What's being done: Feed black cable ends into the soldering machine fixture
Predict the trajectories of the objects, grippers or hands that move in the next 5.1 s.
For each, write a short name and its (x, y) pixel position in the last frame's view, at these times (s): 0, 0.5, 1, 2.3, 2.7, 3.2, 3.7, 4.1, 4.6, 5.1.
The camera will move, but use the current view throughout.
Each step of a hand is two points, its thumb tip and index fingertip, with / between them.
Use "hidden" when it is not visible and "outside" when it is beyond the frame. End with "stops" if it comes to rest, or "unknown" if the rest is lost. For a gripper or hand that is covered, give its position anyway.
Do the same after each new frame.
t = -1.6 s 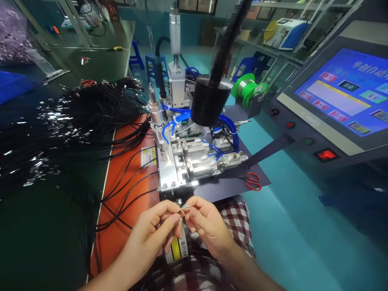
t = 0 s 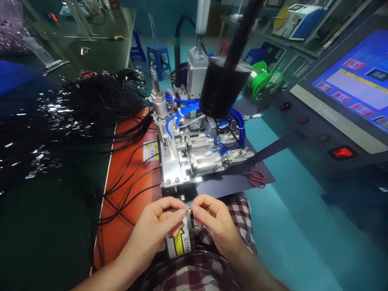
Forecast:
black cable with stripped wire ends: (186, 209) (185, 210) (186, 210) (189, 215) (187, 214) (186, 214) (187, 214) (189, 221) (187, 214) (188, 215)
left hand: (189, 208)/(187, 213) (188, 206)/(187, 216) (190, 208)/(187, 215) (191, 214)/(190, 221) (193, 213)/(189, 220) (188, 212)/(186, 218) (190, 212)/(186, 218) (192, 219)/(187, 223) (189, 216)/(184, 221) (190, 216)/(186, 223)
right hand: (192, 206)/(195, 214) (192, 212)/(194, 220) (193, 212)/(194, 215) (194, 216)/(197, 220) (193, 217)/(195, 220) (189, 218)/(192, 222) (192, 214)/(194, 219) (192, 214)/(196, 218) (193, 211)/(195, 216) (194, 217)/(196, 222)

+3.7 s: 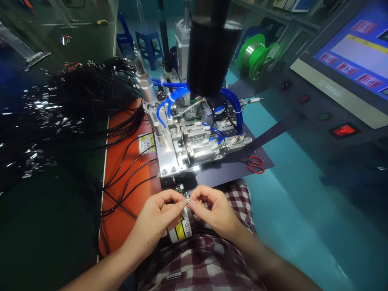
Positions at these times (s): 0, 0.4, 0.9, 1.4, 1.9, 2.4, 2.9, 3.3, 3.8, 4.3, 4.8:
black cable with stripped wire ends: (185, 202) (187, 208) (185, 203) (186, 203) (184, 202) (185, 202) (175, 190) (178, 188) stops
left hand: (187, 200)/(185, 206) (189, 207)/(186, 211) (186, 204)/(182, 209) (188, 204)/(184, 211) (186, 203)/(182, 210) (183, 209)/(189, 209) (166, 195)/(174, 193) (162, 198)/(178, 190) stops
right hand: (189, 202)/(192, 206) (189, 201)/(194, 206) (190, 199)/(193, 203) (191, 205)/(193, 210) (189, 201)/(188, 201) (188, 200)/(191, 207) (186, 183)/(190, 189) stops

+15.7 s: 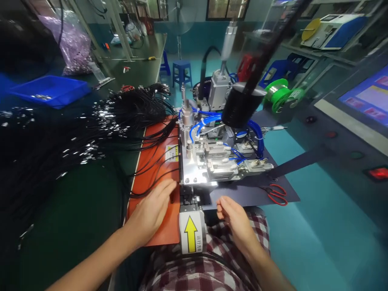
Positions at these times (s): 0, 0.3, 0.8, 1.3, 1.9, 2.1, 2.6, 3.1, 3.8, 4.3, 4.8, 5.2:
black cable with stripped wire ends: hidden (126, 224) (179, 211) (195, 214) (201, 209) (201, 207) (200, 207) (199, 204) (204, 205) (201, 200) stops
left hand: (164, 201)/(175, 189) (128, 264)/(138, 270) (168, 217)/(175, 214) (195, 219)/(199, 205) (198, 213)/(203, 214) (196, 215)/(203, 212) (196, 215)/(203, 211) (195, 209)/(203, 209) (206, 205)/(208, 203) (203, 201)/(201, 200) (203, 203)/(200, 198) (203, 205)/(201, 204)
right hand: (220, 197)/(218, 207) (222, 204)/(220, 213) (201, 214)/(200, 205) (198, 215)/(197, 213) (212, 202)/(210, 203) (211, 204)/(210, 204) (209, 207)/(210, 205) (213, 200)/(208, 198) (209, 211)/(206, 215) (211, 205)/(205, 199) (204, 205)/(205, 209) (201, 208)/(202, 213)

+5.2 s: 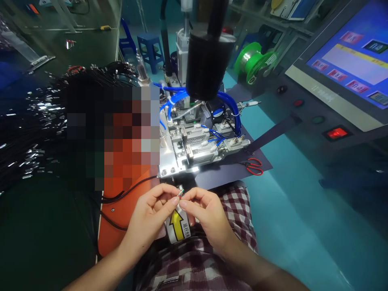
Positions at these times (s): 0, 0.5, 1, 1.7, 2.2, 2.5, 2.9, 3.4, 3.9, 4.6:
black cable with stripped wire ends: (179, 196) (178, 196) (181, 198) (180, 199) (179, 200) (179, 199) (179, 200) (180, 202) (182, 201) (183, 204)
left hand: (181, 198)/(181, 197) (179, 196)/(181, 198) (183, 199)/(183, 202) (183, 202)/(177, 204) (182, 200)/(179, 205) (182, 198)/(180, 207) (183, 198)/(175, 208) (185, 200)/(177, 210) (181, 200)/(181, 208) (185, 204)/(183, 212)
right hand: (180, 202)/(183, 206) (177, 201)/(182, 206) (189, 197)/(188, 202) (190, 196)/(188, 199) (183, 196)/(185, 202) (185, 196)/(186, 203) (188, 197)/(185, 197) (185, 197)/(189, 204) (189, 195)/(188, 203) (193, 201)/(193, 208)

